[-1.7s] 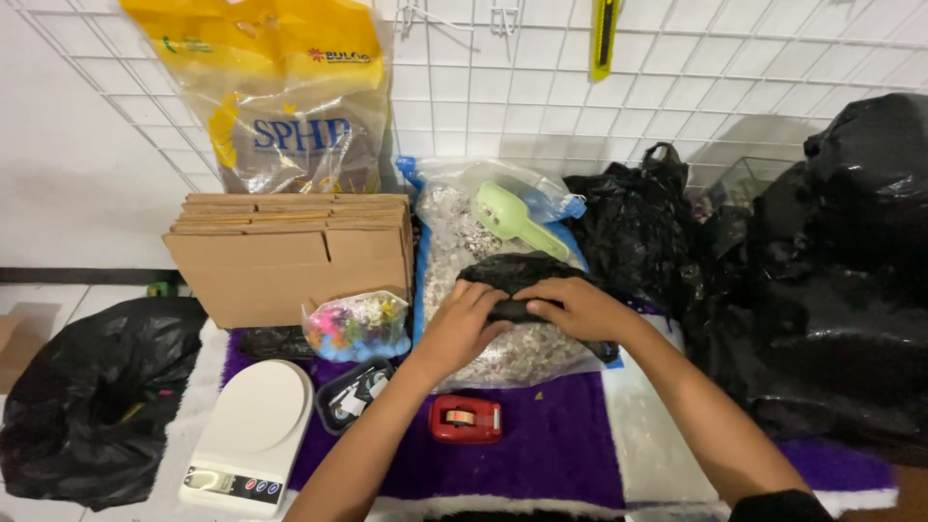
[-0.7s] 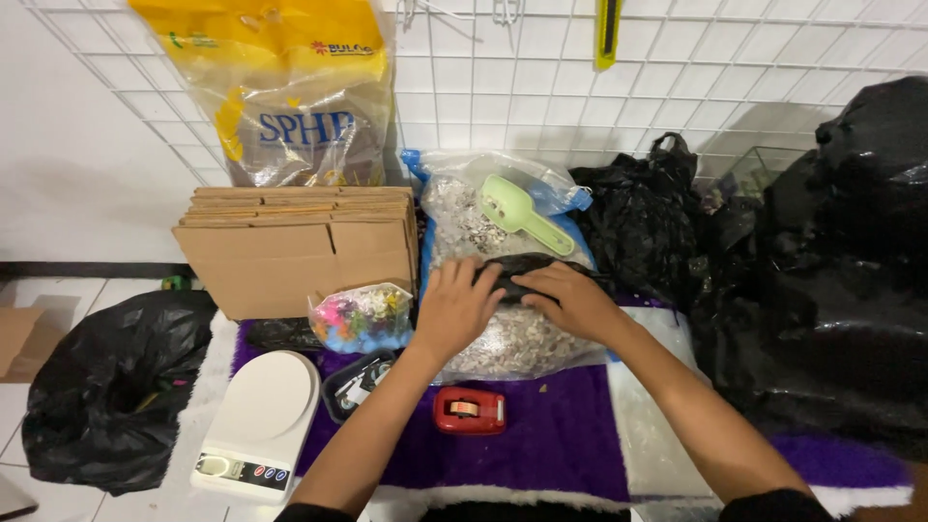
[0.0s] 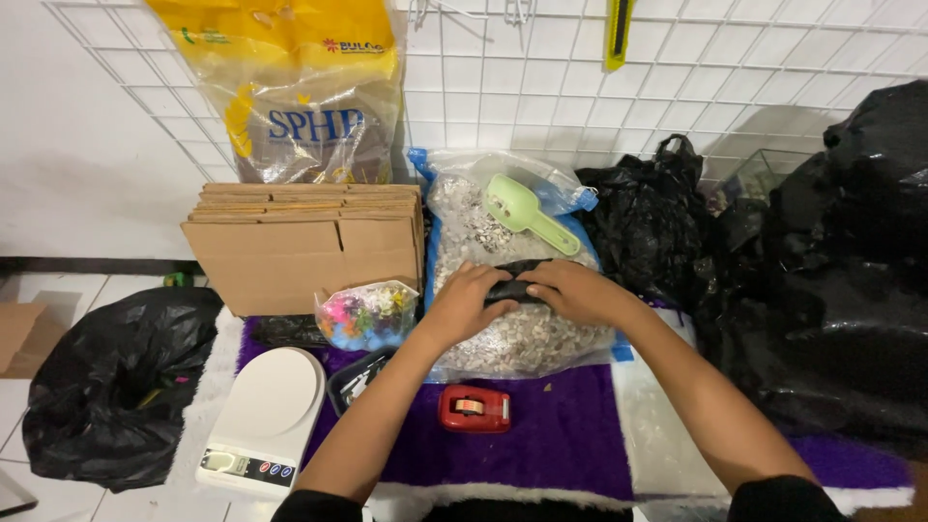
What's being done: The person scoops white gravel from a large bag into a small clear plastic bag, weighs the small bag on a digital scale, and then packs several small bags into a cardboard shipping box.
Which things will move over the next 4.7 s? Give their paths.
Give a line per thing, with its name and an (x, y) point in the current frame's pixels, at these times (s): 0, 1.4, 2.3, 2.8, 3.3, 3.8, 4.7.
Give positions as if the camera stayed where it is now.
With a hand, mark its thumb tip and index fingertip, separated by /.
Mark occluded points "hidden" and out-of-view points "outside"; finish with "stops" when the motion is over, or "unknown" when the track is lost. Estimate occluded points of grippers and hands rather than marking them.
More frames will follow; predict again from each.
small black plastic-wrapped package: (521, 284) (526, 278) (519, 284) (522, 280) (516, 286) (526, 292) (501, 287)
left hand: (511, 308)/(511, 279) (519, 283)/(519, 259) (520, 293)/(519, 274) (520, 291)/(516, 272) (490, 296)/(483, 281) (481, 287)/(475, 276) (503, 312)/(485, 267)
right hand: (532, 288)/(523, 281) (531, 287)/(529, 281) (529, 277)/(533, 273) (530, 293)/(522, 265) (532, 297)/(525, 277) (516, 300)/(515, 275) (513, 310)/(507, 283)

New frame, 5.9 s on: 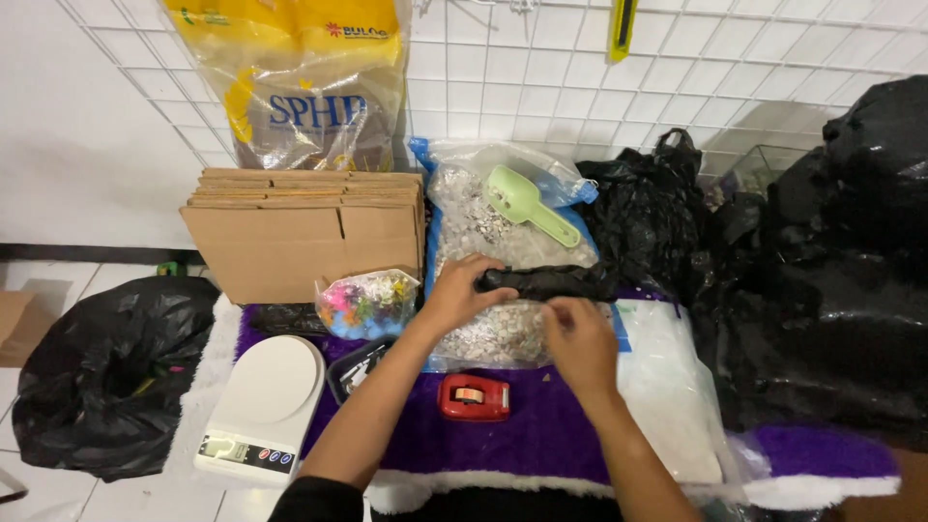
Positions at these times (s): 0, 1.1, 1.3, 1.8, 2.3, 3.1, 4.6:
small black plastic-wrapped package: (534, 284) (515, 278) (515, 277) (514, 281) (514, 281) (512, 287) (519, 277)
left hand: (510, 296)/(503, 270) (512, 303)/(506, 275) (513, 302)/(508, 274) (514, 302)/(506, 277) (514, 298)/(502, 262) (519, 300)/(506, 276) (519, 270)/(512, 270)
right hand: (546, 314)/(551, 310) (540, 267)/(539, 246) (533, 266)/(527, 246) (524, 266)/(510, 268) (523, 267)/(513, 265) (526, 304)/(519, 286) (519, 284)/(515, 260)

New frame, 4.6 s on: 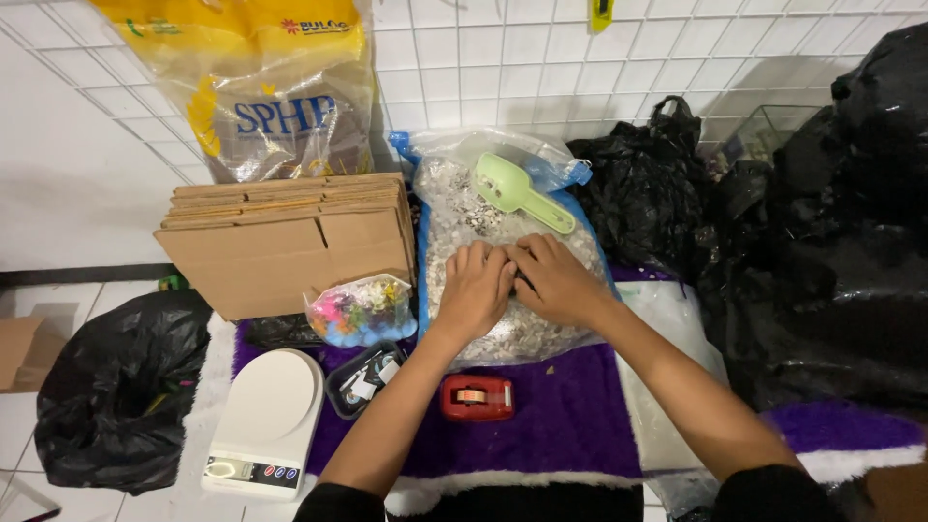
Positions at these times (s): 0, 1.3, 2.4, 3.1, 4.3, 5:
brown cardboard shipping box: (284, 267) (284, 267) (284, 267) (284, 267) (281, 261) (247, 223)
left hand: (513, 267)/(506, 267) (506, 302)/(503, 267) (507, 296)/(506, 269) (513, 297)/(512, 267) (202, 265)/(165, 261) (134, 249)/(98, 246)
right hand: (514, 282)/(509, 256) (540, 294)/(525, 266) (525, 296)/(519, 267) (525, 294)/(519, 268) (388, 253)/(398, 241) (417, 178)/(412, 166)

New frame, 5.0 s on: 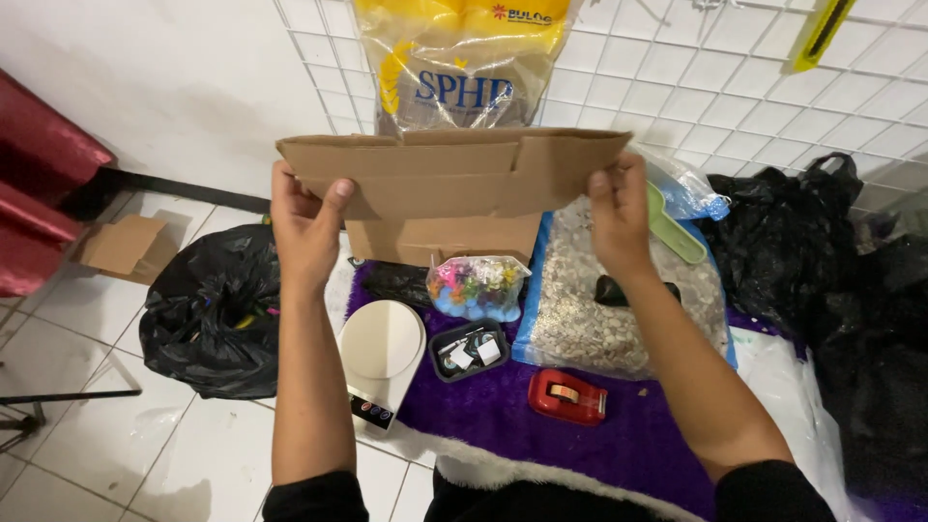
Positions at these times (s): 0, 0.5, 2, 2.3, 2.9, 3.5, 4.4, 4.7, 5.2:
brown cardboard shipping box: (455, 177) (612, 213) (701, 278) (705, 277) (703, 281) (693, 279) (696, 289) stops
left hand: (348, 177)/(322, 167) (501, 229)/(481, 192) (623, 320)/(605, 238) (634, 322)/(614, 235) (656, 328)/(637, 258) (620, 269)/(595, 199) (680, 291)/(674, 275) (731, 291)/(726, 255) (743, 287)/(735, 225)
right hand: (601, 173)/(598, 161) (746, 229)/(757, 201) (854, 328)/(758, 255) (820, 322)/(758, 259) (792, 315)/(765, 296) (762, 284)/(843, 229) (727, 254)/(811, 198) (725, 251)/(804, 180) (784, 247)/(816, 208)

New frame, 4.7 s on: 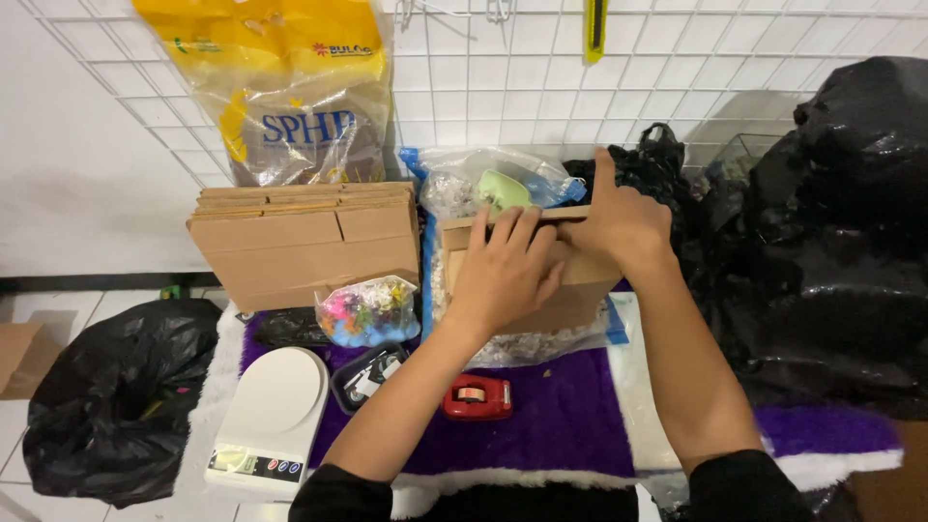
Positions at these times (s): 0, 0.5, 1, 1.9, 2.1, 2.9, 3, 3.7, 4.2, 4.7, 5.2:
brown cardboard shipping box: (531, 273) (527, 272) (525, 272) (518, 273) (519, 273) (531, 267) (528, 263) (529, 267) (516, 266) stops
left hand: (560, 261)/(547, 231) (568, 256)/(545, 204) (567, 251)/(539, 217) (549, 263)/(529, 227) (532, 268)/(536, 218) (505, 289)/(508, 231) (474, 260)/(470, 219) (481, 247)/(476, 243) (490, 277)/(480, 259) (454, 265)/(427, 235) (459, 261)/(429, 229)
right hand: (558, 227)/(604, 152) (590, 214)/(613, 174) (598, 214)/(607, 192) (570, 263)/(568, 231) (570, 262)/(565, 225) (572, 248)/(582, 240) (565, 244)/(579, 239) (555, 240)/(589, 196) (549, 246)/(567, 205) (573, 239)/(587, 190) (585, 240)/(596, 205)

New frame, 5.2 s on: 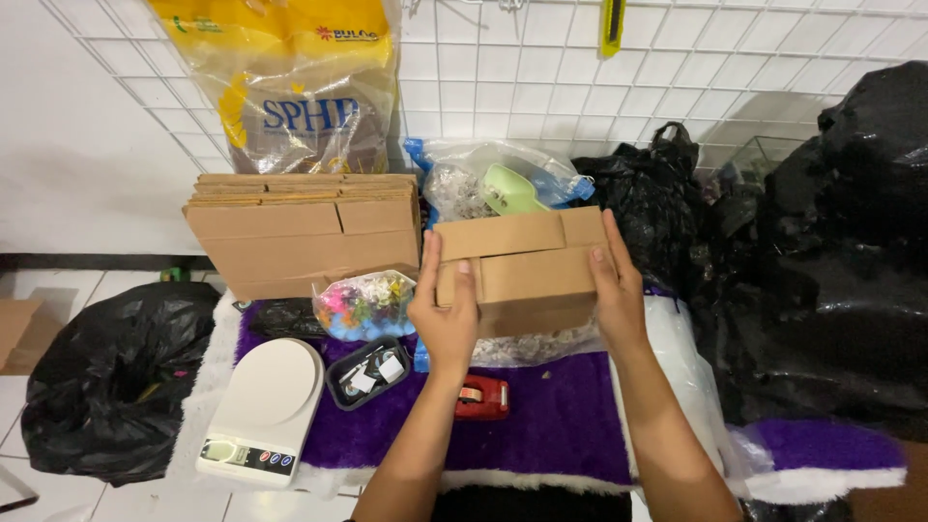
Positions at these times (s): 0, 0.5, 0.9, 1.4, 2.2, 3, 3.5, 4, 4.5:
brown cardboard shipping box: (521, 271) (519, 274) (520, 276) (522, 274) (526, 254) (545, 318) (532, 359) (538, 352) (523, 357)
left hand: (464, 264)/(434, 229) (438, 252)/(420, 224) (440, 260)/(426, 236) (431, 263)/(428, 238) (403, 278)/(406, 240) (438, 300)/(438, 251) (417, 325)/(450, 301) (431, 331)/(451, 300) (458, 432)/(431, 321)
right hand: (595, 247)/(607, 211) (601, 253)/(605, 226) (613, 252)/(612, 228) (615, 252)/(614, 227) (664, 265)/(646, 244) (653, 260)/(621, 285) (640, 288)/(598, 302) (615, 309)/(577, 312) (586, 305)/(570, 305)

